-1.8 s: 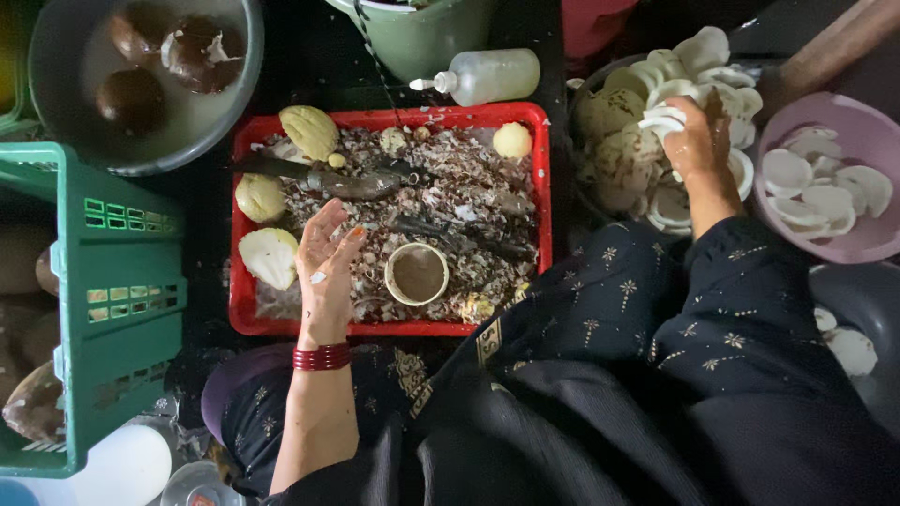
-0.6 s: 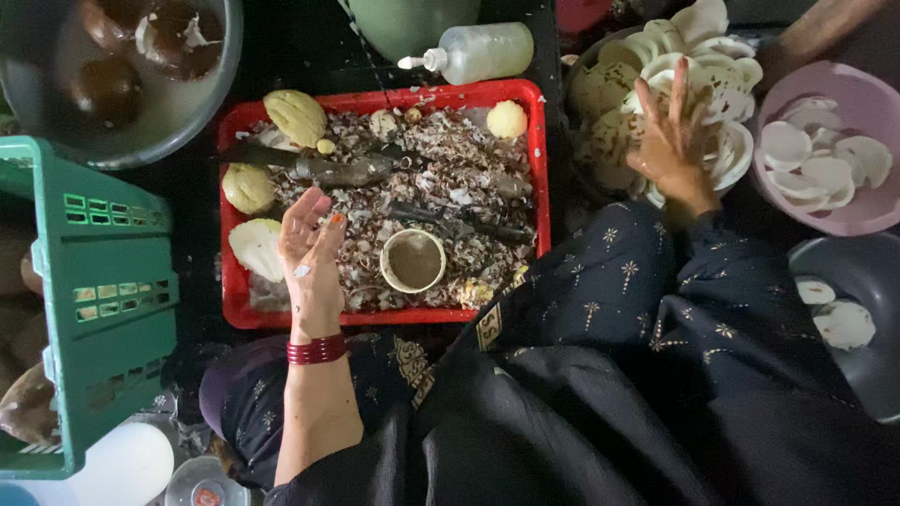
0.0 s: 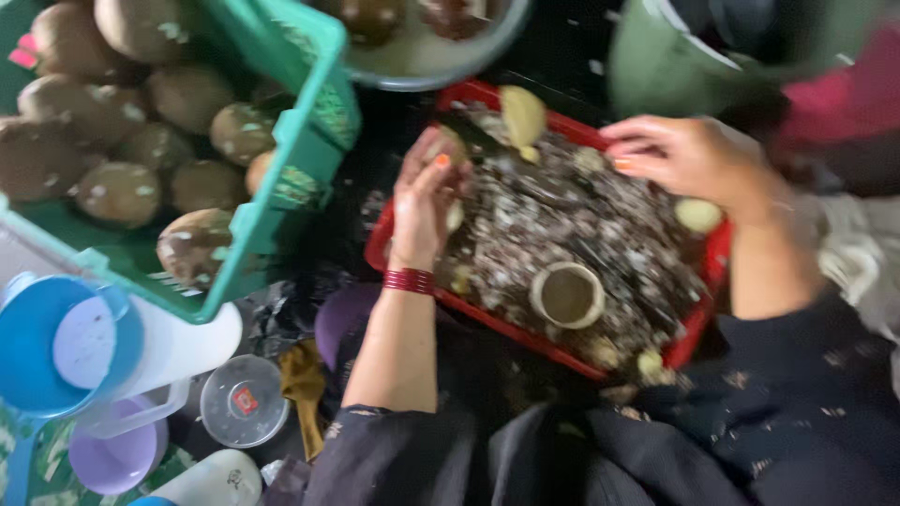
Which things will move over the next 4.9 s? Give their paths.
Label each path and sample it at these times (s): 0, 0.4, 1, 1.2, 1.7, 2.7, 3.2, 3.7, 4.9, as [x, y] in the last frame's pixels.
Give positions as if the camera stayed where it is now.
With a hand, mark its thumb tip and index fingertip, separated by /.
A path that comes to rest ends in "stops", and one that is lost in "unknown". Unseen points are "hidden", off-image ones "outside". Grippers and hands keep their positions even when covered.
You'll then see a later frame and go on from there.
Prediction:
wet brown coconut with white patches: [456, 14] [456, 14] outside outside [444, 1] [578, 286] [571, 286] [566, 286] [562, 266]
knife with a dark blade: [633, 274] hidden hidden hidden hidden [633, 285] [609, 154] [590, 209] [618, 277]
left hand: [441, 157]/[438, 126] [442, 168]/[447, 137] [434, 168]/[438, 136] [430, 166]/[435, 135] [432, 159]/[390, 121] [573, 332]/[551, 235] [575, 307]/[541, 218] [569, 174]/[572, 161] [577, 309]/[543, 212]
right hand: [626, 164]/[613, 136] [457, 49]/outside outside outside [473, 6]/outside [649, 240]/[645, 223] [622, 235]/[655, 209] [896, 281]/[874, 258] [609, 289]/[617, 235]

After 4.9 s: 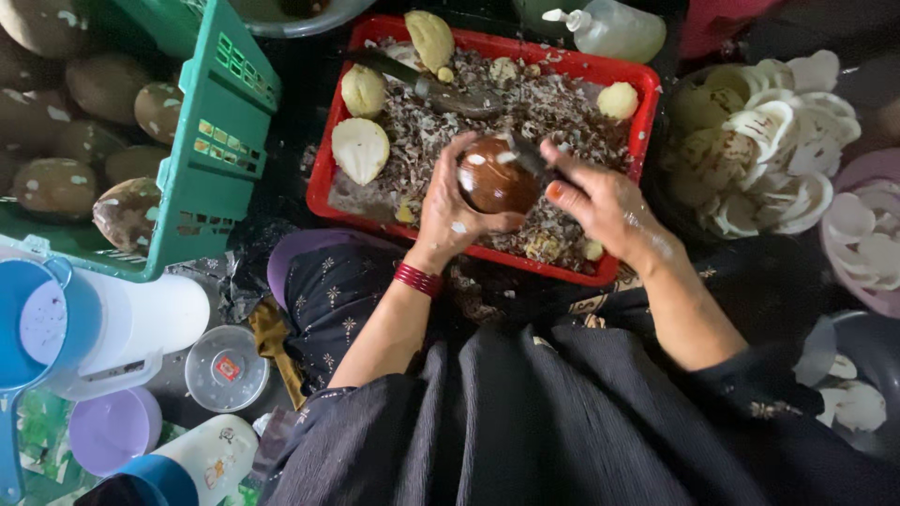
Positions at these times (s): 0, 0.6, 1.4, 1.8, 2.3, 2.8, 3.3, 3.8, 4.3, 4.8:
wet brown coconut with white patches: [496, 177] [521, 187] [513, 183] [516, 171] [516, 173] [507, 172] stops
knife with a dark blade: [554, 179] [553, 174] [550, 177] [549, 198] [543, 202] [576, 217] [553, 217] [572, 223] [537, 199] [577, 208]
left hand: [522, 219]/[471, 132] [542, 230]/[493, 145] [539, 224]/[488, 144] [519, 197]/[482, 134] [534, 210]/[484, 141] [530, 218]/[468, 143] [523, 220]/[481, 131] [522, 225]/[478, 132] [521, 217]/[477, 129] [517, 227]/[478, 128]
right hand: [544, 188]/[542, 135] [539, 170]/[549, 141] [525, 168]/[559, 131] [514, 199]/[558, 144] [531, 196]/[566, 150] [557, 140]/[538, 159] [516, 226]/[553, 140] [550, 175]/[544, 148] [512, 194]/[543, 140] [541, 168]/[545, 146]

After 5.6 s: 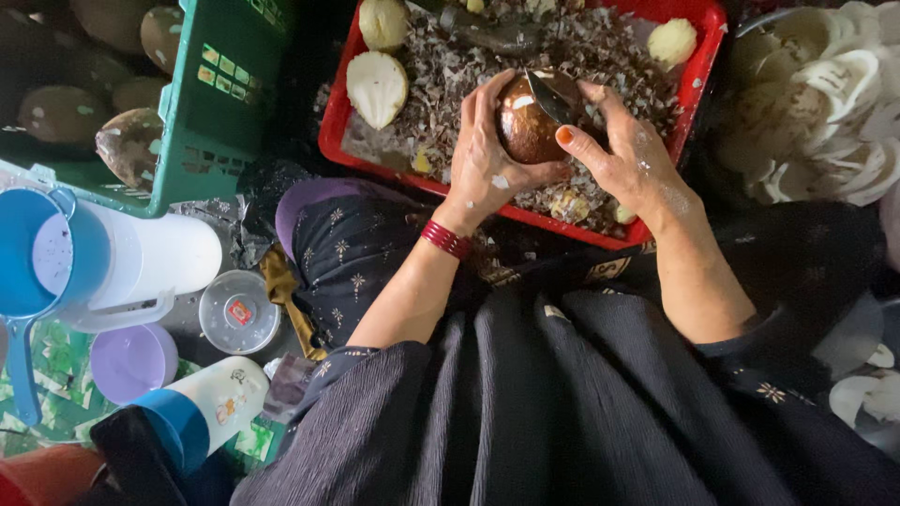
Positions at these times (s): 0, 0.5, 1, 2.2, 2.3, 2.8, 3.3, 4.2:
knife with a dark blade: [588, 143] [585, 181] [579, 181] [582, 169] [585, 171] [583, 170] [564, 127] [591, 163]
left hand: [565, 172]/[507, 68] [554, 183]/[517, 66] [547, 161]/[504, 67] [541, 169]/[513, 71] [543, 172]/[509, 69] [541, 168]/[508, 73] [557, 143]/[503, 69] [558, 184]/[498, 86]
right hand: [556, 130]/[576, 76] [549, 181]/[599, 86] [526, 185]/[588, 86] [545, 159]/[603, 78] [546, 170]/[603, 92] [541, 165]/[601, 88] [543, 108]/[584, 83] [588, 104]/[573, 119]

